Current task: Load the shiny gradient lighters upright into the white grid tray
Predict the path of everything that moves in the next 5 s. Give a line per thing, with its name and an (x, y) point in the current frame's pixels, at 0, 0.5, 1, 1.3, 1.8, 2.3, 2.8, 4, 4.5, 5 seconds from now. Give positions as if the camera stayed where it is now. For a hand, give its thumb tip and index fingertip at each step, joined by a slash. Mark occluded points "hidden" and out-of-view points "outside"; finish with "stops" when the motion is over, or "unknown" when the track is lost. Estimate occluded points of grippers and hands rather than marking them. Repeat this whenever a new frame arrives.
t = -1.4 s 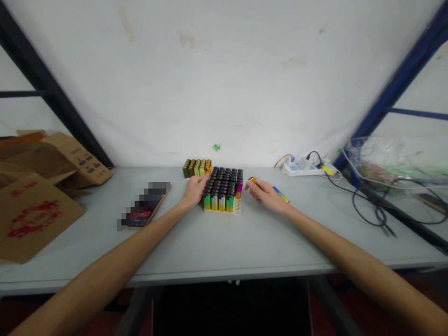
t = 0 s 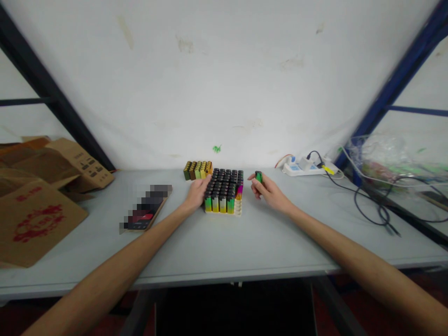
green gradient lighter: (259, 180) (265, 182) (268, 185) (265, 185) (251, 189) (242, 195) stops
red gradient lighter: hidden hidden hidden hidden hidden hidden hidden (268, 190) (260, 184) (259, 184)
right hand: (253, 181)/(248, 181) (254, 178)/(263, 193) (257, 182)/(267, 193) (253, 180)/(267, 193) (246, 191)/(246, 191) (242, 195)/(244, 196) (240, 194)/(242, 193) (263, 194)/(271, 195) (254, 183)/(253, 181) (252, 185)/(255, 192)

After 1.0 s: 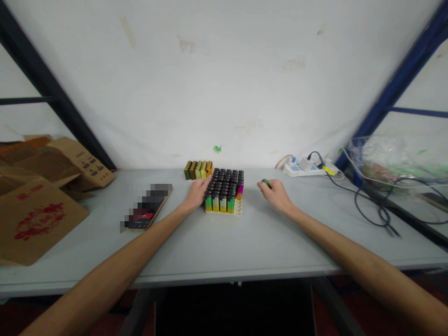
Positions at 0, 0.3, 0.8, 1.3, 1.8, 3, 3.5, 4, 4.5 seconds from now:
green gradient lighter: (268, 185) (266, 185) (251, 189) (242, 195) stops
red gradient lighter: hidden hidden hidden hidden hidden (268, 190) (261, 184) (260, 184) (259, 192)
right hand: (258, 182)/(267, 193) (253, 180)/(267, 193) (247, 191)/(247, 191) (243, 195)/(245, 196) (240, 194)/(243, 193) (264, 194)/(271, 195) (255, 183)/(254, 181) (252, 185)/(256, 192) (249, 191)/(259, 200)

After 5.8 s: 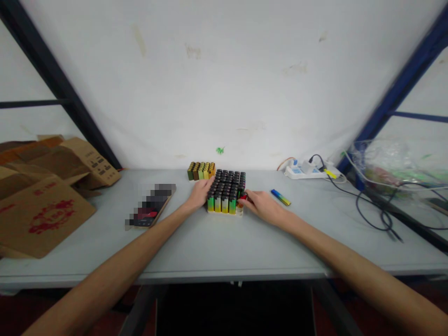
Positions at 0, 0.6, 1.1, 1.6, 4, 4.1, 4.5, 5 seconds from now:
blue gradient lighter: (281, 197) (281, 197) (275, 193) (257, 192) (241, 202) stops
right hand: (239, 202)/(242, 201) (245, 201)/(253, 207) (268, 195)/(271, 196) (250, 189)/(248, 189) (238, 207)/(246, 209) (239, 208)/(247, 210) (235, 218)/(247, 172) (234, 216)/(243, 172)

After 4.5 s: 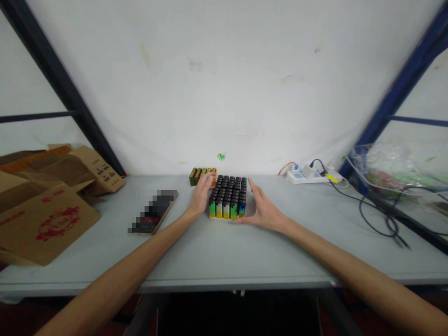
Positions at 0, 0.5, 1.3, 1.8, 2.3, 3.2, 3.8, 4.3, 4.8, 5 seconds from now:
blue gradient lighter: (242, 208) (243, 206) (247, 201) stops
small tray of gold-topped lighters: (203, 175) (203, 175) (203, 175) (204, 176) (206, 179) (206, 182) (210, 181) stops
brown gold-topped lighter: hidden hidden hidden hidden hidden (198, 181) (241, 184) (247, 191) (262, 185) (269, 186)
left hand: (210, 177)/(216, 175) (218, 182)/(222, 176) (217, 176)/(222, 173) (202, 184)/(198, 169) (204, 188)/(202, 177) (207, 185)/(203, 184) (238, 186)/(232, 179) (248, 194)/(248, 186) (209, 171)/(211, 174) (204, 172)/(207, 174)
right hand: (237, 223)/(248, 177) (236, 222)/(244, 178) (242, 217)/(247, 174) (254, 199)/(253, 175) (252, 201)/(250, 178) (251, 202)/(248, 181) (252, 188)/(243, 180) (249, 193)/(246, 202) (260, 182)/(257, 183) (267, 174)/(267, 189)

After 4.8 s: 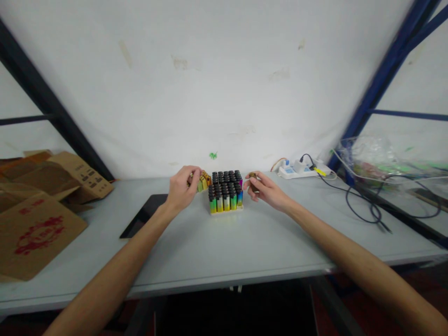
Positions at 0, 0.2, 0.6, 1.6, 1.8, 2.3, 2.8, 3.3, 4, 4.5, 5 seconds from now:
small tray of gold-topped lighters: (199, 181) (199, 181) (199, 181) (199, 181) (199, 181) (199, 181) (199, 181) (198, 183) (199, 184) (193, 190) (186, 195)
brown gold-topped lighter: (253, 182) (260, 183) (258, 189) (255, 186) (259, 188) (259, 188) (255, 189) (250, 188) (253, 189) (248, 189) (192, 187)
left hand: (199, 172)/(202, 175) (195, 172)/(198, 175) (196, 174)/(199, 177) (198, 174)/(199, 179) (198, 175)/(199, 181) (198, 176)/(198, 182) (196, 175)/(197, 181) (198, 192)/(195, 175) (201, 196)/(197, 173) (196, 205)/(199, 179) (190, 207)/(197, 183)
right hand: (251, 179)/(249, 180) (257, 171)/(258, 186) (254, 180)/(260, 192) (253, 175)/(253, 190) (254, 176)/(262, 192) (256, 184)/(261, 192) (253, 177)/(250, 192) (250, 182)/(244, 191) (248, 185)/(251, 193) (244, 183)/(244, 183) (197, 192)/(195, 192)

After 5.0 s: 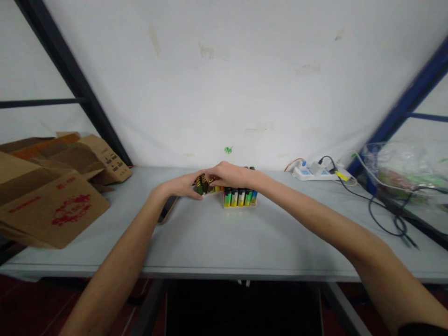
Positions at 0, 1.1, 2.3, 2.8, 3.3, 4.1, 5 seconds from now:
small tray of gold-topped lighters: (207, 185) (208, 187) (207, 188) (211, 182) (211, 181) (207, 173) (211, 166)
brown gold-topped lighter: (208, 178) (197, 179) (200, 183) hidden hidden hidden hidden
left hand: (204, 198)/(211, 176) (201, 198)/(206, 185) (202, 199)/(209, 181) (211, 196)/(210, 167) (214, 188)/(214, 174) (218, 178)/(212, 167) (225, 191)/(225, 173)
right hand: (212, 184)/(210, 184) (203, 180)/(205, 182) (207, 188)/(205, 189) (254, 181)/(250, 182) (282, 183)/(278, 184) (281, 184)/(277, 185) (251, 198)/(247, 176)

